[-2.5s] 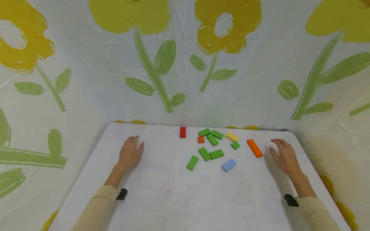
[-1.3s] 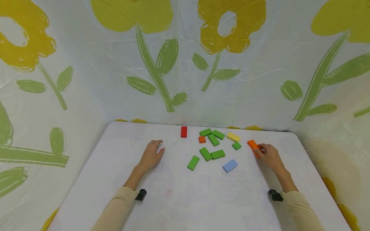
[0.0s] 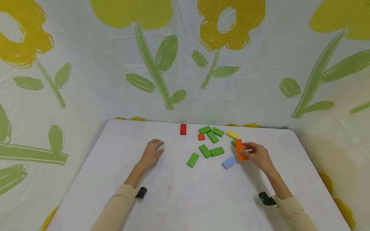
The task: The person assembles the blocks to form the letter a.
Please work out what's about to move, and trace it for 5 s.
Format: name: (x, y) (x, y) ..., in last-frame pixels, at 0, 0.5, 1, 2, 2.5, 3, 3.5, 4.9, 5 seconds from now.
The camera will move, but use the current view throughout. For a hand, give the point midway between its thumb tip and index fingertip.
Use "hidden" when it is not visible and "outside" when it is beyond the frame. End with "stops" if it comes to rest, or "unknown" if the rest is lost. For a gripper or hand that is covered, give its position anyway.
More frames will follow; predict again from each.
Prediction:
long orange block: (241, 150) (231, 154) (226, 157) (215, 169) (213, 169) (211, 168) (208, 166) stops
left hand: (164, 147) (163, 147) (164, 147) (177, 148) (194, 151) (200, 152) (200, 143) (198, 147) (197, 146)
right hand: (244, 148) (234, 153) (229, 157) (217, 165) (214, 165) (212, 164) (209, 162) (209, 155) (208, 154)

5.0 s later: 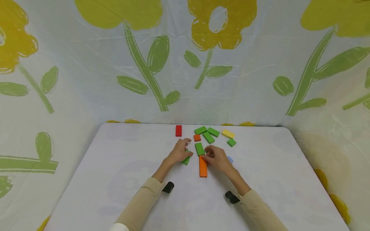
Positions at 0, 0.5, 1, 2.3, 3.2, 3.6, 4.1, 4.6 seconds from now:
small orange square block: (197, 138) (197, 138) (196, 138) (204, 138) (213, 155) (213, 168) (212, 180) (208, 185)
green rectangular block: (186, 160) (185, 156) (184, 153) stops
left hand: (193, 148) (195, 148) (200, 158) (203, 161) stops
right hand: (204, 155) (204, 142) (197, 137) (204, 138) (213, 156) (214, 169) (213, 181) (210, 185)

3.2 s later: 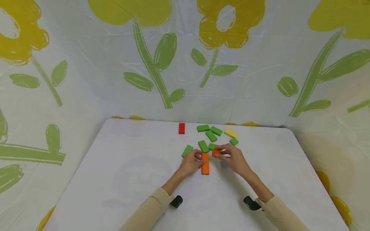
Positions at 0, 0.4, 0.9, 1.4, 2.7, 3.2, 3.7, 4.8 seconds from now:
small orange square block: (216, 153) (216, 165) (214, 178) (211, 182) (206, 178) stops
left hand: (205, 159) (205, 159) (205, 159) (205, 159) (205, 159) (205, 159) (205, 159) (198, 147)
right hand: (216, 154) (217, 167) (215, 179) (212, 182) (210, 178) (210, 177) (210, 170) (209, 170)

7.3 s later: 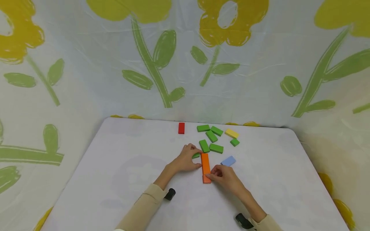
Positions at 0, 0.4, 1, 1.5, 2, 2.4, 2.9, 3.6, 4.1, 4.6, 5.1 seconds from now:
green rectangular block: (204, 146) (204, 146) (204, 146) (204, 146) (204, 146) (204, 146) (205, 147) (201, 144) (191, 143) (183, 148) (183, 153)
left hand: (203, 160) (204, 160) (203, 157) (202, 153) (203, 155) (204, 156) (205, 145) (203, 145) (193, 144) (185, 150) (184, 155)

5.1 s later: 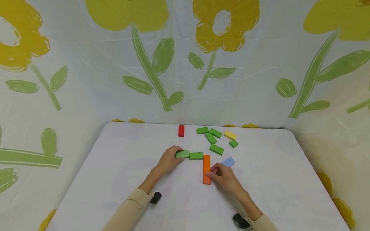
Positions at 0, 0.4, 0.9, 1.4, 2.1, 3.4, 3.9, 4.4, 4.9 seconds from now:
left hand: (184, 157) (185, 156) (184, 156) (183, 158) (192, 156) (193, 157) (191, 156) (187, 155) (198, 165)

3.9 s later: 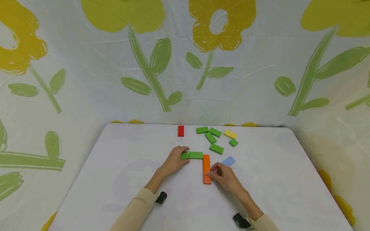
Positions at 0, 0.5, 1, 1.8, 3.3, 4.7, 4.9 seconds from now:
light blue block: (229, 161) (229, 161) (229, 161) (229, 161) (225, 171) (213, 193) (211, 194)
left hand: (191, 156) (187, 155) (198, 165) (204, 170) stops
right hand: (210, 174) (211, 174) (211, 177) (215, 172) (225, 170) (215, 188) (213, 189)

